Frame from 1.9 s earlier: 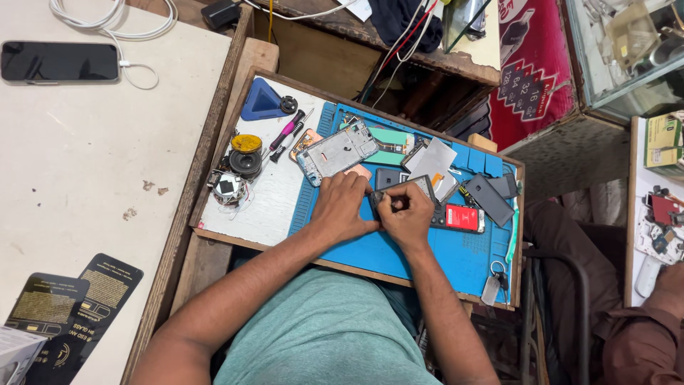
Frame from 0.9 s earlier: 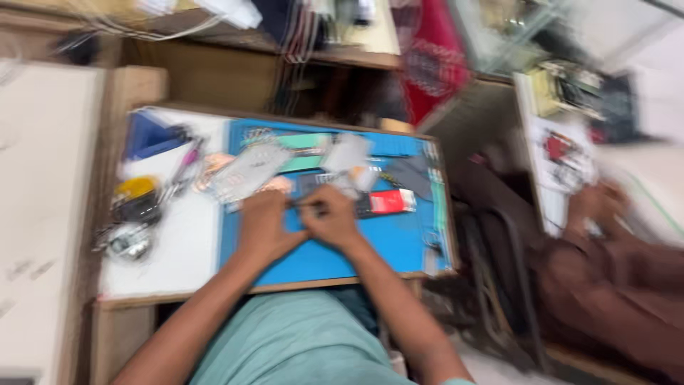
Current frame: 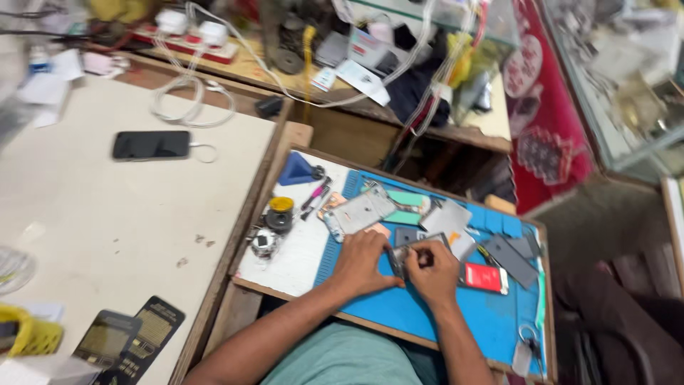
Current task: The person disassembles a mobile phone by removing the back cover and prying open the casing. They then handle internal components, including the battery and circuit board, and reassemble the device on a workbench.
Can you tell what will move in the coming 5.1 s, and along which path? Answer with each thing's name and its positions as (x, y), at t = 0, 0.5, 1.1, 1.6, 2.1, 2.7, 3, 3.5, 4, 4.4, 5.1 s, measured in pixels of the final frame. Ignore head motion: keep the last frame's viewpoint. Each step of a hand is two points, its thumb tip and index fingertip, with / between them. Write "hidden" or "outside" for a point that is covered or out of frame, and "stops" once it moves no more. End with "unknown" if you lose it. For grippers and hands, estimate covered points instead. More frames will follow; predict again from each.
black phone chassis with silver plate: (419, 256) (448, 237) (442, 236) (443, 231) (443, 232) (442, 232) (442, 232) (443, 233) (443, 238) (442, 241) (443, 243)
small thin metal pry blade: hidden (443, 232) (436, 227) (425, 225) (418, 228) (419, 225) (418, 228) (419, 229) (420, 233) stops
left hand: (404, 284)/(388, 246) (431, 268)/(415, 227) (423, 267)/(408, 227) (422, 261)/(407, 221) (421, 262)/(407, 225) (424, 263)/(409, 225) (423, 263)/(407, 224) (423, 264)/(407, 225) (423, 268)/(409, 231) (420, 270)/(407, 232) (421, 274)/(407, 233)
right hand: (410, 247)/(414, 245) (439, 229)/(443, 227) (433, 227)/(435, 223) (426, 229)/(426, 223) (422, 232)/(421, 226) (424, 229)/(424, 223) (423, 232)/(423, 227) (422, 233)/(422, 228) (424, 237)/(424, 233) (421, 243)/(421, 238) (424, 238)/(424, 233)

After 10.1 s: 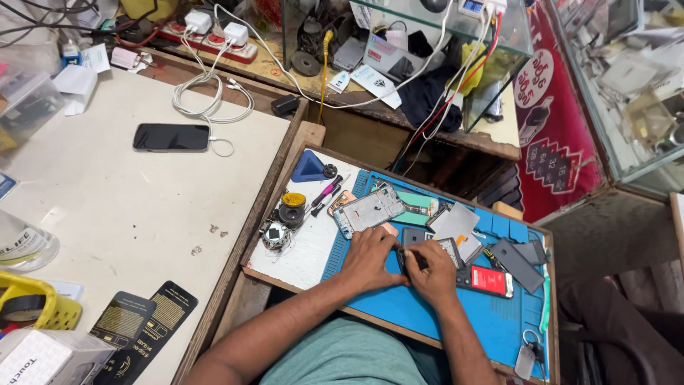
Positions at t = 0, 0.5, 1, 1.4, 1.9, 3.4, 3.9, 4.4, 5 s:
small thin metal pry blade: (407, 250) (423, 247) (440, 245) (460, 240) (401, 253) (402, 254) (403, 249) (405, 254) (408, 251)
right hand: (407, 252)/(407, 246) (405, 249)/(407, 246) (436, 243)/(438, 242) (456, 237)/(459, 237) (401, 257)/(402, 251) (402, 255)/(401, 250) (404, 250)/(404, 245) (404, 256)/(403, 249) (405, 248)/(409, 247)

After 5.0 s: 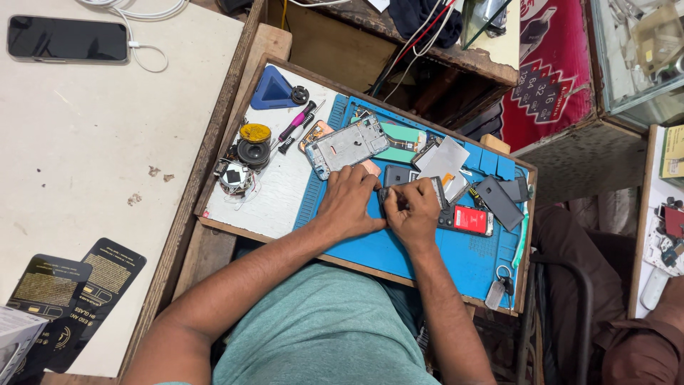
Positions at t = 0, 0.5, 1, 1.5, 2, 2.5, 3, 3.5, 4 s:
small thin metal pry blade: (392, 191) (384, 193) (386, 190) (396, 192) (387, 201) (392, 191) (441, 187) (442, 188) (384, 194)
right hand: (389, 188)/(393, 186) (383, 194)/(385, 191) (386, 191)/(386, 185) (391, 187)/(395, 187) (383, 202)/(386, 198) (388, 189)/(394, 186) (434, 176)/(438, 175) (435, 175)/(438, 176) (383, 196)/(383, 190)

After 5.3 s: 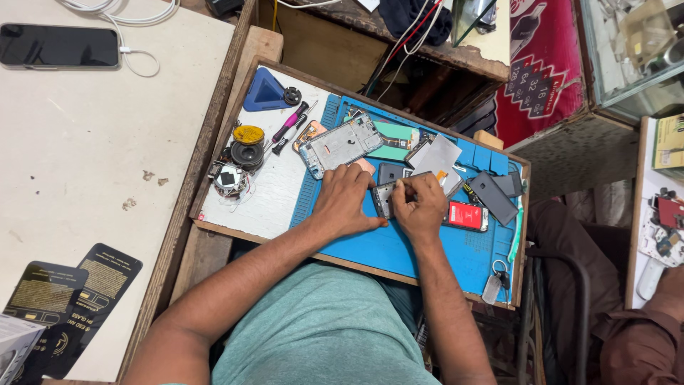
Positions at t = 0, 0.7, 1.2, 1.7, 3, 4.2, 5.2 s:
small thin metal pry blade: (402, 185) (383, 196) (382, 190) (404, 196) (390, 190) (385, 193) (381, 191)
left hand: (387, 227)/(372, 184) (379, 215)/(373, 179) (386, 221)/(372, 180) (387, 224)/(373, 178) stops
right hand: (396, 179)/(399, 179) (378, 196)/(379, 191) (377, 190)/(376, 184) (389, 186)/(386, 179) (387, 190)/(387, 181) (386, 192)/(385, 185) (383, 196)/(383, 189)

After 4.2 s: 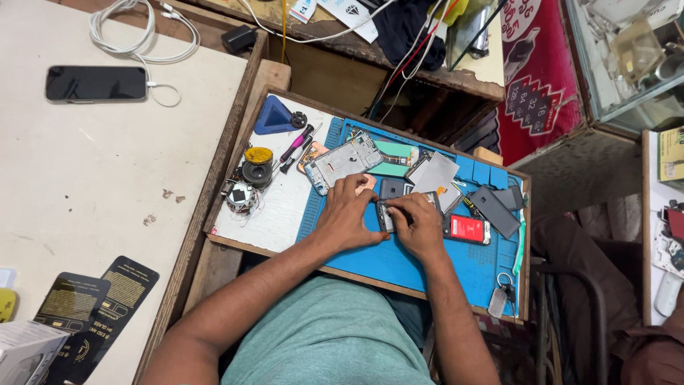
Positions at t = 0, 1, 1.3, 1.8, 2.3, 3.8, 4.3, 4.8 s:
small thin metal pry blade: (388, 207) (384, 206) (383, 203) (382, 203) (402, 202) (382, 211) (420, 197) (420, 197)
right hand: (389, 207)/(388, 199) (386, 210)/(387, 204) (386, 207)/(386, 201) (381, 205)/(385, 200) (397, 199)/(402, 200) (381, 213)/(385, 210) (419, 199)/(418, 192) (419, 196)/(418, 191)

